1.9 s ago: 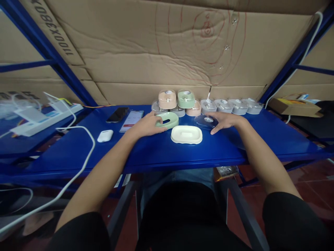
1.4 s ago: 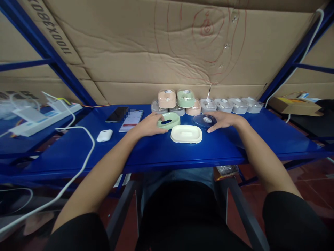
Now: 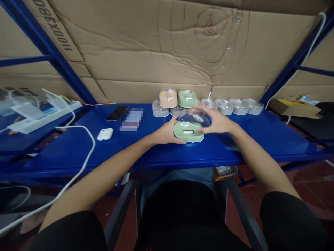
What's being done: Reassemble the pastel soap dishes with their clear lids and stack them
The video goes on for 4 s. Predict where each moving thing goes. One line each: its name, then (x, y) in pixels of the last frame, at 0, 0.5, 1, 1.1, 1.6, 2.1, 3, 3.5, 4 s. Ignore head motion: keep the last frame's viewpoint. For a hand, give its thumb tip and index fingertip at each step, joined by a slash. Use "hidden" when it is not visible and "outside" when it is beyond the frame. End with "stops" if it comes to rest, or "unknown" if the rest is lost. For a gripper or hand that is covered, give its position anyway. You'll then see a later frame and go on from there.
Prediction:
green slotted soap dish insert: (188, 131) (188, 132) (204, 139) (219, 140) (269, 115) (247, 98) (250, 99) stops
clear soap dish lid: (199, 116) (189, 128) (206, 135) (223, 137) (272, 113) (248, 95) (252, 96) stops
cream soap dish base: (191, 141) (191, 141) (202, 148) (216, 149) hidden hidden hidden hidden hidden
green slotted soap dish insert: (187, 99) (187, 99) (187, 99) (187, 99) (187, 99) (187, 99) (192, 110) (195, 118) (183, 134)
clear soap dish lid: (187, 95) (187, 95) (187, 95) (187, 95) (187, 95) (187, 95) (194, 103) (199, 108) (192, 122)
left hand: (186, 145)/(182, 114) (185, 144)/(184, 117) (183, 137)/(183, 119) (183, 135)/(183, 119) (182, 135)/(182, 120) (183, 136)/(183, 121) (184, 138)/(183, 121) (182, 129)/(177, 112) (182, 143)/(183, 117)
right hand: (197, 131)/(190, 108) (190, 139)/(181, 121) (208, 148)/(199, 127) (224, 149)/(217, 129) (266, 121)/(276, 111) (242, 102)/(257, 94) unknown

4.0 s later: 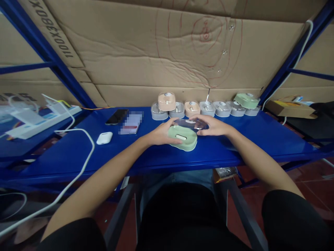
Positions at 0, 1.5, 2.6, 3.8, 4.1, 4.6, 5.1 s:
green slotted soap dish insert: (182, 137) (168, 125) (184, 130) (187, 136) stops
clear soap dish lid: (191, 124) (201, 123) (204, 122) (199, 117) (189, 124) (188, 129) (186, 131)
left hand: (182, 145)/(181, 119) (171, 132)/(163, 127) (184, 142)/(177, 125) (184, 150)/(187, 130) (186, 149)/(183, 118) (187, 148)/(181, 115) (183, 149)/(182, 117)
right hand: (196, 134)/(188, 122) (188, 148)/(182, 138) (197, 132)/(196, 120) (196, 125)/(198, 110) (189, 135)/(183, 116) (189, 142)/(177, 124) (189, 142)/(177, 126)

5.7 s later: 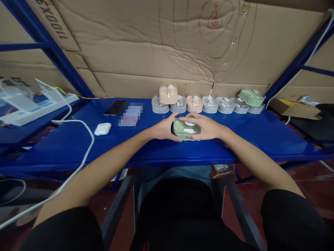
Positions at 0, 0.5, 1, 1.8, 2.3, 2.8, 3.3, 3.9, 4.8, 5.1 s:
green slotted soap dish insert: (186, 130) (195, 129) (234, 92) (232, 96) (237, 98) stops
clear soap dish lid: (187, 126) (196, 126) (237, 89) (233, 92) (238, 93) stops
peach slotted soap dish insert: (169, 96) (169, 96) (169, 96) (169, 96) (166, 96) (174, 92) (184, 128) (186, 127) (170, 116) (169, 117)
clear soap dish lid: (169, 91) (169, 91) (169, 91) (169, 91) (166, 90) (177, 90) (185, 125) (214, 105) (205, 118) (203, 118)
left hand: (182, 142)/(183, 112) (180, 136)/(181, 112) (181, 132)/(181, 113) (181, 134)/(182, 116) (181, 135)/(181, 117) (179, 124)/(175, 109) (182, 139)/(182, 114) (182, 136)/(186, 130) (168, 126)/(164, 121) (168, 126)/(165, 118)
right hand: (188, 137)/(177, 120) (198, 144)/(188, 119) (228, 102)/(242, 83) (227, 97)/(237, 93) (154, 89)/(170, 82) (169, 98)/(173, 89) (190, 140)/(177, 120) (204, 109)/(201, 103) (208, 131)/(198, 114) (204, 130)/(197, 113)

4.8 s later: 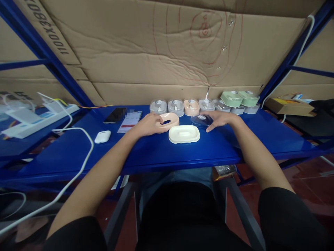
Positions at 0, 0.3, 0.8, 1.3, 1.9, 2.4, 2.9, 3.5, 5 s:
peach slotted soap dish insert: (168, 121) (168, 121) (185, 129) (186, 134) (187, 134) (186, 132) (185, 132) (183, 122) (212, 98)
clear soap dish lid: (202, 121) (201, 120) (202, 119) (202, 117) (194, 117) (185, 128) (185, 128) (182, 117) (212, 95)
cream soap dish base: (184, 135) (184, 135) (184, 135) (184, 135) (184, 135) (184, 135) (190, 142) (183, 130) hidden
left hand: (167, 130)/(163, 126) (167, 130)/(163, 123) (183, 140)/(181, 127) (182, 144)/(185, 126) (182, 147)/(182, 117) (181, 146)/(180, 115) (181, 145)/(183, 122) (178, 132)/(174, 108) (165, 121)/(161, 109)
right hand: (207, 133)/(196, 117) (202, 132)/(195, 116) (202, 131)/(195, 116) (201, 128)/(197, 113) (194, 128)/(187, 112) (186, 140)/(177, 123) (187, 144)/(177, 124) (187, 134)/(179, 111) (208, 104)/(214, 97)

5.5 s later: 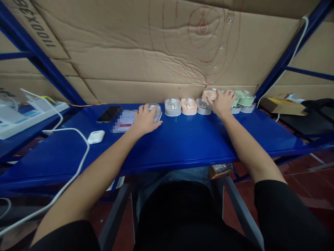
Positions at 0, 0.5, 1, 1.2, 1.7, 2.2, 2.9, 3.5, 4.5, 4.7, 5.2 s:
left hand: (161, 121)/(157, 107) (161, 121)/(157, 108) (161, 121)/(158, 107) (161, 121)/(157, 107) (161, 122)/(157, 107) (161, 122)/(157, 107) (161, 122)/(157, 107) (161, 122)/(157, 107) (161, 122)/(157, 107) (161, 121)/(156, 108) (161, 124)/(150, 111)
right hand: (209, 96)/(216, 94) (209, 96)/(217, 93) (209, 96)/(216, 93) (208, 98)/(214, 93) (208, 98)/(211, 93) (207, 95)/(213, 90) (205, 93)/(216, 87) (204, 95)/(214, 89) (207, 99)/(210, 94) (207, 99)/(211, 94) (203, 94)/(205, 91)

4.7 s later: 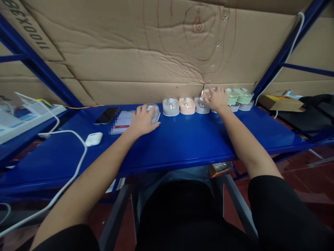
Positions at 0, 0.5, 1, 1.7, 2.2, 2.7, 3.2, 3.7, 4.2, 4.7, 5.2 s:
gray slotted soap dish insert: (153, 114) (154, 117) (180, 131) (181, 133) (178, 123) (162, 119) (162, 120) (182, 131) (184, 134) stops
clear soap dish lid: (152, 110) (154, 113) (177, 127) (204, 106) (203, 118) (200, 120) (199, 119) (200, 119) (200, 119) (197, 112) (182, 127)
left hand: (159, 122)/(154, 108) (159, 125)/(148, 111) (176, 142)/(176, 115) (179, 148)/(183, 132) (177, 132)/(176, 128) (162, 128)/(157, 124) (163, 131)/(159, 124) (180, 144)/(180, 134) (179, 146)/(185, 128) (176, 147)/(186, 123) (181, 146)/(175, 113)
right hand: (205, 97)/(209, 93) (200, 93)/(202, 90) (179, 141)/(169, 115) (198, 116)/(198, 111) (203, 131)/(197, 116) (197, 127)/(195, 114) (198, 130)/(194, 114) (198, 129)/(195, 115) (197, 129)/(195, 115) (194, 123)/(194, 107) (181, 139)/(175, 119)

